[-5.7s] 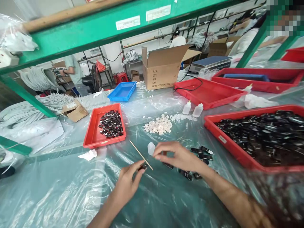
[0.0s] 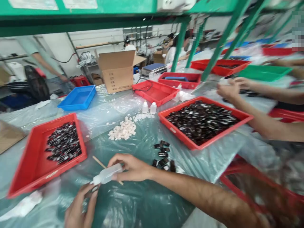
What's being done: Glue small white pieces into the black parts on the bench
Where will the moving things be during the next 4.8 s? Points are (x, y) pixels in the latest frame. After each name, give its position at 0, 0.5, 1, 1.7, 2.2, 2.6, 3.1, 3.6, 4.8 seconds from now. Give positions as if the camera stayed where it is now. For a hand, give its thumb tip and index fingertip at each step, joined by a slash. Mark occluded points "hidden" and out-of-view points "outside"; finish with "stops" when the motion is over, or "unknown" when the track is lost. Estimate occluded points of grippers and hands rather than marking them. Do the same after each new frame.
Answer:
translucent glue bottle: (107, 174) (112, 175) (111, 180) (112, 182) (113, 171) (112, 174) (110, 181) (111, 182) (112, 186)
black plastic part: (95, 188) (92, 192) (91, 191) (93, 192) (92, 193) (90, 196) (89, 197) (92, 196) (94, 198)
left hand: (96, 196)/(96, 185) (94, 194)/(96, 188) (92, 194)/(95, 188) (92, 195)/(96, 188) (92, 195)/(95, 188) (96, 197)/(92, 192) (91, 199)/(93, 195) (92, 197)/(95, 191) (94, 199)/(98, 191)
right hand: (110, 178)/(110, 170) (111, 180)/(111, 173) (114, 184)/(106, 180) (113, 186)/(107, 183) (112, 175)/(112, 169) (111, 177)/(110, 172) (110, 186)/(108, 179) (113, 186)/(104, 182) (116, 190)/(104, 188)

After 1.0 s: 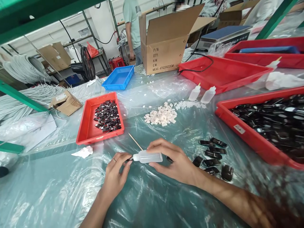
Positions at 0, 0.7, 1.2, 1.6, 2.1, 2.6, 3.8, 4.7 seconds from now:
translucent glue bottle: (148, 156) (150, 159) (153, 150) (150, 152) (148, 157) (150, 158) (153, 162) (153, 138)
black plastic part: (129, 159) (131, 160) (130, 160) (128, 163) (127, 163) (129, 163) (132, 165) (133, 166)
left hand: (130, 162)/(132, 158) (130, 162)/(134, 159) (130, 163)/(132, 158) (133, 165)/(130, 160) (129, 165)/(130, 163) (130, 164)/(133, 161) (131, 166)/(135, 161) (133, 169)/(137, 165)
right hand: (151, 161)/(146, 156) (152, 163)/(147, 158) (153, 153)/(151, 148) (152, 154)/(149, 149) (149, 162)/(146, 155) (151, 163)/(144, 156) (155, 168)/(146, 162) (161, 136)/(159, 130)

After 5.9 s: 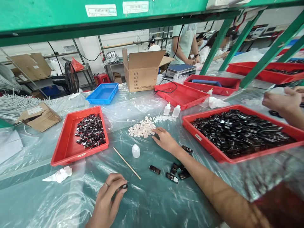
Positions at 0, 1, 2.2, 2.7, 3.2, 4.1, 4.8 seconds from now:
black plastic part: (123, 186) (126, 190) (115, 192) (116, 195) (116, 195) (117, 195) (121, 199)
left hand: (124, 188)/(127, 183) (128, 192)/(130, 187) (121, 184)/(122, 188) (123, 192)/(122, 185) unknown
right hand: (155, 135)/(150, 132) (131, 189)/(128, 189) unknown

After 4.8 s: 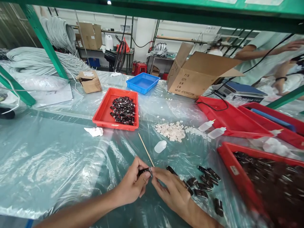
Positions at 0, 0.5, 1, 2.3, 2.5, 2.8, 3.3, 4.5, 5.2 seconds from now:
translucent glue bottle: (161, 146) (161, 146) (161, 146) (161, 146) (161, 146) (160, 146) (162, 152) (164, 160) (167, 157)
black plastic part: (144, 171) (142, 171) (128, 152) hidden hidden hidden hidden hidden hidden
black plastic part: (171, 171) (171, 171) (171, 171) (150, 167) (148, 164) (146, 160) (140, 149) (143, 154) (144, 153)
left hand: (149, 172)/(145, 170) (147, 171)/(144, 170) (133, 150)/(132, 148) (153, 173)/(157, 163) unknown

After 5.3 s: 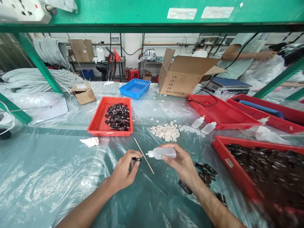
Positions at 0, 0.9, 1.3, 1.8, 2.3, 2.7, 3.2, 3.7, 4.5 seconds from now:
translucent glue bottle: (162, 153) (157, 162) (156, 165) (156, 166) (159, 163) (157, 145) (154, 148) stops
black plastic part: (137, 159) (136, 159) (136, 160) (137, 162) (138, 160) (138, 160) (141, 163) (141, 164) (143, 170)
left hand: (138, 161)/(140, 159) (140, 159)/(139, 158) (140, 160)/(139, 159) (140, 161)/(140, 161) (140, 160)/(139, 160) (141, 162)/(137, 161) (144, 167)/(142, 163) (145, 168)/(144, 165) (147, 174)/(144, 173)
right hand: (160, 156)/(160, 150) (156, 164)/(155, 158) (156, 168)/(152, 163) (158, 170)/(153, 164) (159, 166)/(157, 160) (157, 148)/(156, 144) (171, 138)/(173, 137) (173, 137)/(175, 140) (149, 169)/(150, 170)

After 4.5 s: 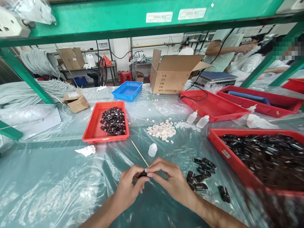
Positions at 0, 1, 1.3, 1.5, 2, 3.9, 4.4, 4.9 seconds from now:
black plastic part: (142, 174) (131, 173) (134, 174) (136, 175) (137, 178) (124, 169) hidden hidden
black plastic part: (199, 161) (199, 161) (199, 161) (199, 161) (199, 161) hidden hidden (192, 151)
left hand: (147, 178)/(144, 177) (137, 171)/(137, 176) (141, 176)/(138, 171) (139, 176)/(139, 175) (141, 179)/(141, 178) (131, 167)/(127, 162) (123, 120)/(115, 111) (131, 152)/(131, 146)

